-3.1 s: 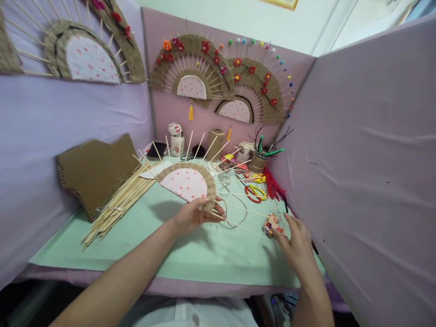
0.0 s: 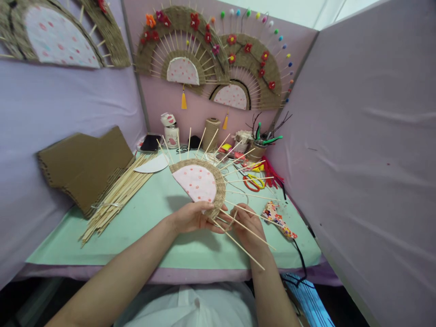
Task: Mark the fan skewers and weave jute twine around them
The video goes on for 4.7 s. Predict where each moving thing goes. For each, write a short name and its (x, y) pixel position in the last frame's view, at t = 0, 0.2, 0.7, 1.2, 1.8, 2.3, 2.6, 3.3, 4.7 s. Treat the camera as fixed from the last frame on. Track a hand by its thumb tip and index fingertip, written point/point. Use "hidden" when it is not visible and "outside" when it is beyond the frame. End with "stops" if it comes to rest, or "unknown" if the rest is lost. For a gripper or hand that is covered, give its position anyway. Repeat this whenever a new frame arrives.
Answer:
skewer fan with pink dotted semicircle: (203, 183) (201, 182) (195, 178) (190, 177) (184, 176) (186, 176) (187, 176) (189, 176) (219, 184)
jute twine strand: (232, 218) (233, 213) (233, 206) (236, 200) (234, 201) (228, 202) (229, 203) (226, 205) (220, 200)
left hand: (214, 206)/(227, 211) (214, 205)/(227, 208) (212, 199)/(225, 198) (210, 194)/(221, 191) (212, 193)/(221, 191) (215, 197)/(223, 194) (217, 198)/(224, 195) (217, 199)/(224, 196) (212, 189)/(215, 183)
right hand: (238, 208)/(237, 210) (241, 206)/(239, 208) (241, 203)/(241, 204) (243, 204)/(243, 203) (250, 206)/(253, 202) (232, 203)/(230, 198) (237, 202)/(233, 195) (231, 205)/(229, 201) (250, 195)/(258, 176)

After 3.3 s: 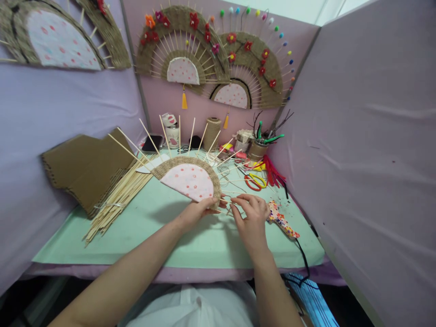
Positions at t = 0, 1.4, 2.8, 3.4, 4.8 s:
skewer fan with pink dotted semicircle: (190, 176) (220, 184) (200, 181) (206, 179) (208, 180)
floral hot glue gun: (281, 221) (281, 221) (284, 204) (236, 219) (235, 229)
left hand: (218, 199)/(225, 196) (213, 189)/(215, 183) (196, 181)/(206, 180) (198, 184)/(206, 183) (201, 184)/(208, 184)
right hand: (232, 204)/(230, 200) (251, 194)/(259, 175) (282, 213)/(277, 210) (243, 216)/(228, 220) (244, 220)/(228, 237)

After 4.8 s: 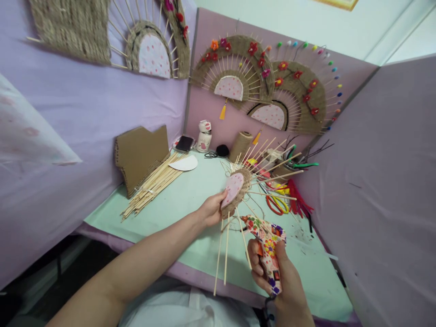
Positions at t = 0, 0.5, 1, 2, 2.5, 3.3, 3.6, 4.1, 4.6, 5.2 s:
floral hot glue gun: (266, 245) (266, 246) (266, 246) (291, 242) (303, 249) stops
jute twine strand: (252, 209) (252, 209) (252, 209) (252, 209) (253, 215) (253, 214) (251, 216) (272, 225) (285, 228) (278, 223)
left hand: (229, 191)/(236, 193) (229, 191)/(236, 194) (229, 191)/(236, 195) (228, 189)/(234, 188) (231, 190)/(235, 188) (231, 190)/(234, 187) (230, 188)/(232, 185) (228, 186)/(227, 183) (229, 188)/(229, 184) (231, 190)/(232, 188)
right hand: (276, 239)/(254, 251) (276, 240)/(256, 257) (277, 241)/(257, 259) (293, 248)/(297, 242) (236, 216)/(238, 203) (242, 221)/(244, 206) (244, 219)/(242, 217) (291, 230)/(292, 227) (308, 233)/(307, 230) (293, 226)/(298, 228)

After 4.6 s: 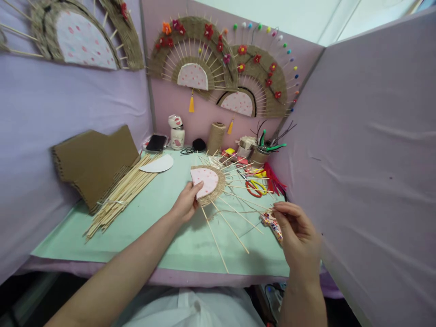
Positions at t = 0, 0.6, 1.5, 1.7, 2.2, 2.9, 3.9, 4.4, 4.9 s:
skewer fan with pink dotted semicircle: (208, 183) (212, 185) (218, 188) stops
jute twine strand: (255, 213) (250, 209) (247, 208) (244, 204) (242, 203) (242, 205) (241, 214) stops
left hand: (205, 183)/(205, 179) (207, 185)/(208, 183) (211, 188)/(212, 185) (212, 188)/(212, 184) (212, 188)/(211, 185) stops
right hand: (277, 212)/(276, 209) (265, 208)/(271, 209) (252, 206)/(257, 208) (248, 206)/(253, 207) (244, 204)/(248, 205) (245, 206)/(247, 206) (239, 214)/(238, 216) stops

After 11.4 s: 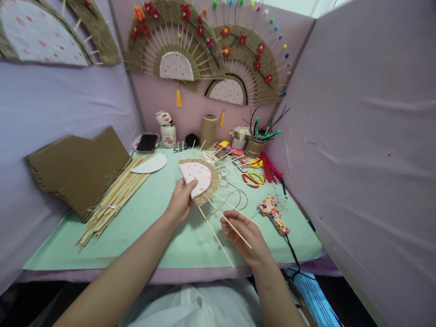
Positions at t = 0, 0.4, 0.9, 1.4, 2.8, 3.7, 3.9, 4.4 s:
floral hot glue gun: (273, 214) (273, 214) (273, 214) (270, 211) (286, 199) (279, 213) stops
jute twine strand: (232, 202) (232, 202) (232, 202) (232, 202) (232, 202) (232, 202) (233, 203) (231, 211)
right hand: (229, 219)/(227, 214) (222, 228)/(218, 226) (253, 242)/(255, 245) (268, 216)/(278, 205) (288, 207)/(284, 204) (248, 206)/(246, 195) (237, 202)/(234, 200) (237, 204)/(234, 211)

